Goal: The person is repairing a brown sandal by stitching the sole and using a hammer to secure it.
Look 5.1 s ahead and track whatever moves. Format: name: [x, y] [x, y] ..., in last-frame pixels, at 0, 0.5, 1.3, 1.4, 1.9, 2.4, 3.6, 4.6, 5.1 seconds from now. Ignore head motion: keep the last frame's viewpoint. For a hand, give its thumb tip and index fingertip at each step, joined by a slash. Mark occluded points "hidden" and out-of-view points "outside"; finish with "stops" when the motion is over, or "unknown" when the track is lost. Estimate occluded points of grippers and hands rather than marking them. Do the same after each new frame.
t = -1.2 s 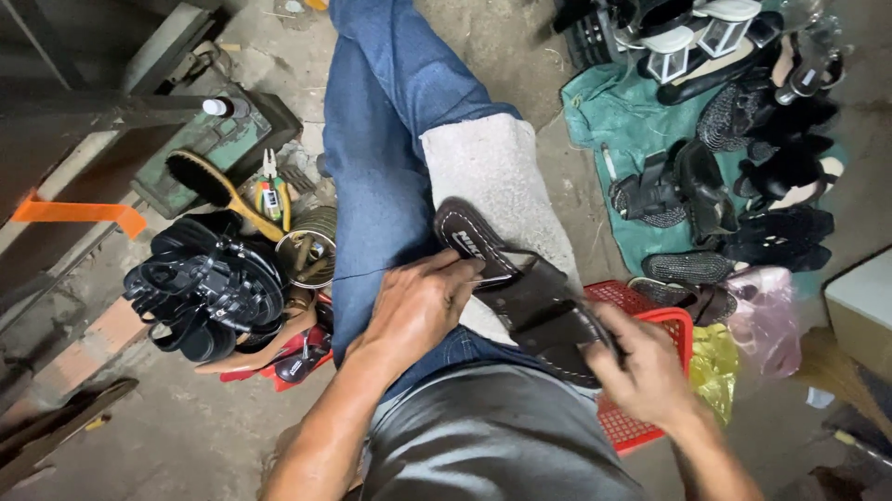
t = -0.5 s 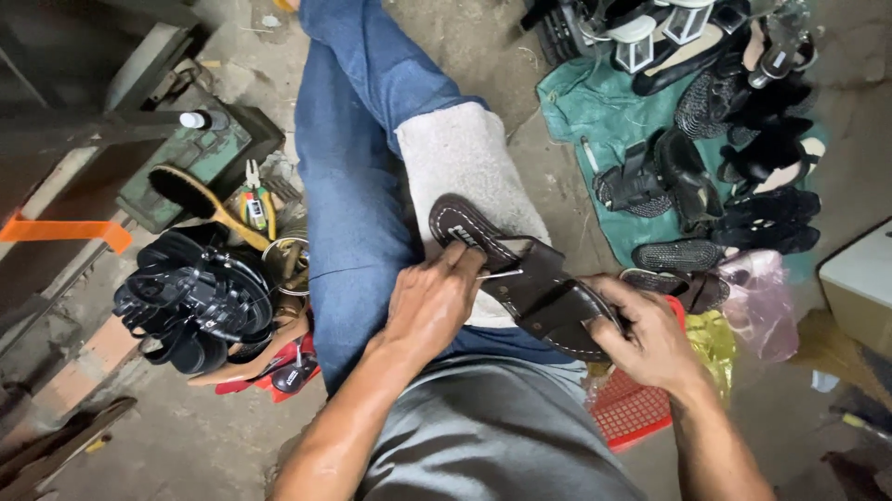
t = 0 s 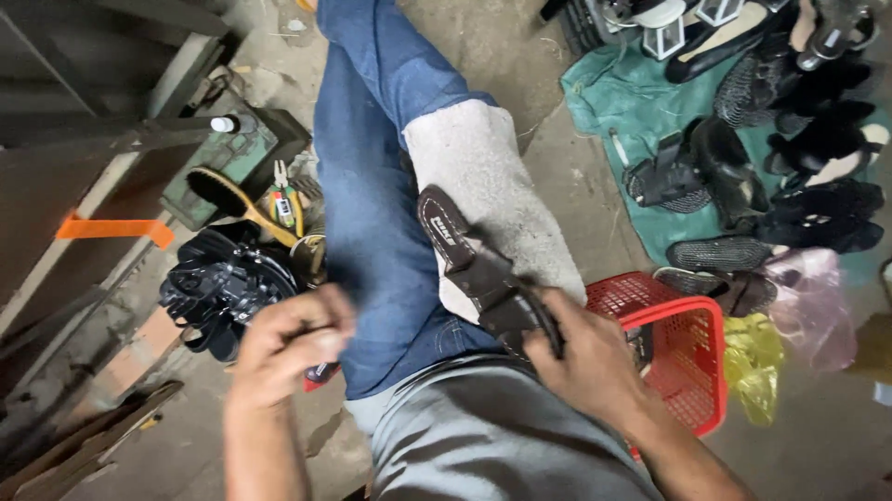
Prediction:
brown leather sandal: [488, 276] [466, 281] [465, 294] [465, 294] [465, 294] [463, 294] [509, 377] [558, 449] [543, 403]
stitching awl: hidden hidden [397, 309] [395, 301] [400, 291] [395, 313] hidden [458, 412] [409, 361]
left hand: [335, 348]/[319, 352] [112, 380]/[103, 414] [413, 306]/[431, 289] [411, 297]/[429, 283] [413, 271]/[425, 281] [406, 292]/[408, 303] [433, 393]/[439, 401] [498, 431]/[506, 411] [442, 375]/[454, 346]
right hand: [539, 336]/[533, 295] [502, 347]/[500, 284] [618, 271]/[628, 265] [595, 267]/[606, 246] [514, 322]/[512, 335] [494, 423]/[502, 312] [600, 412]/[594, 370] outside/[586, 484] [571, 471]/[585, 402]

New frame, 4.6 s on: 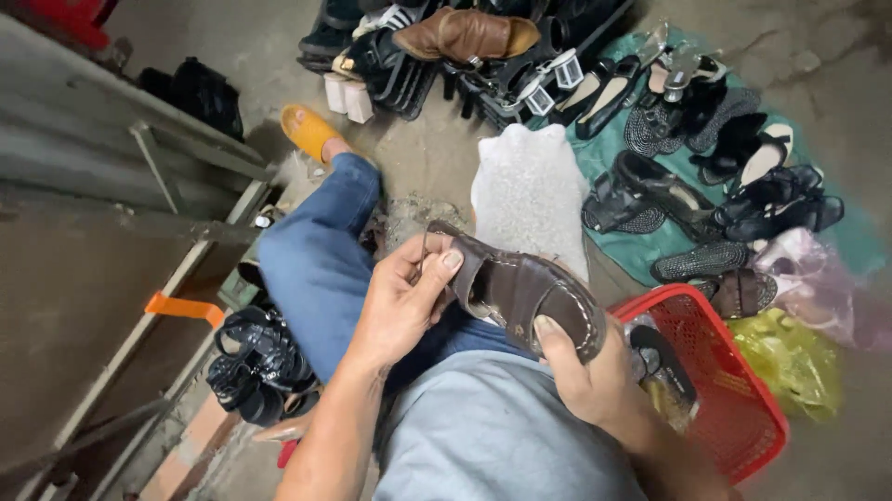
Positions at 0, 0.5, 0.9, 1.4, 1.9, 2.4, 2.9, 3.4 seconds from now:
brown leather sandal: [516, 289] [493, 257] [477, 216] [450, 222] [495, 209] [496, 198] [490, 200] [488, 199]
stitching awl: [424, 257] [393, 261] [334, 239] [410, 230] [430, 209] [444, 201] stops
left hand: [452, 258]/[461, 258] [418, 262]/[424, 245] [343, 267]/[332, 231] [401, 269]/[404, 230] [424, 242]/[429, 210] [434, 241]/[441, 202] [442, 232]/[449, 201] [439, 234]/[448, 201]
right hand: [546, 327]/[535, 294] [521, 288]/[514, 236] [503, 241]/[496, 209] [480, 246]/[477, 248] [537, 219]/[525, 215] [533, 211]/[518, 208] [530, 212]/[520, 215] [529, 214]/[520, 218]

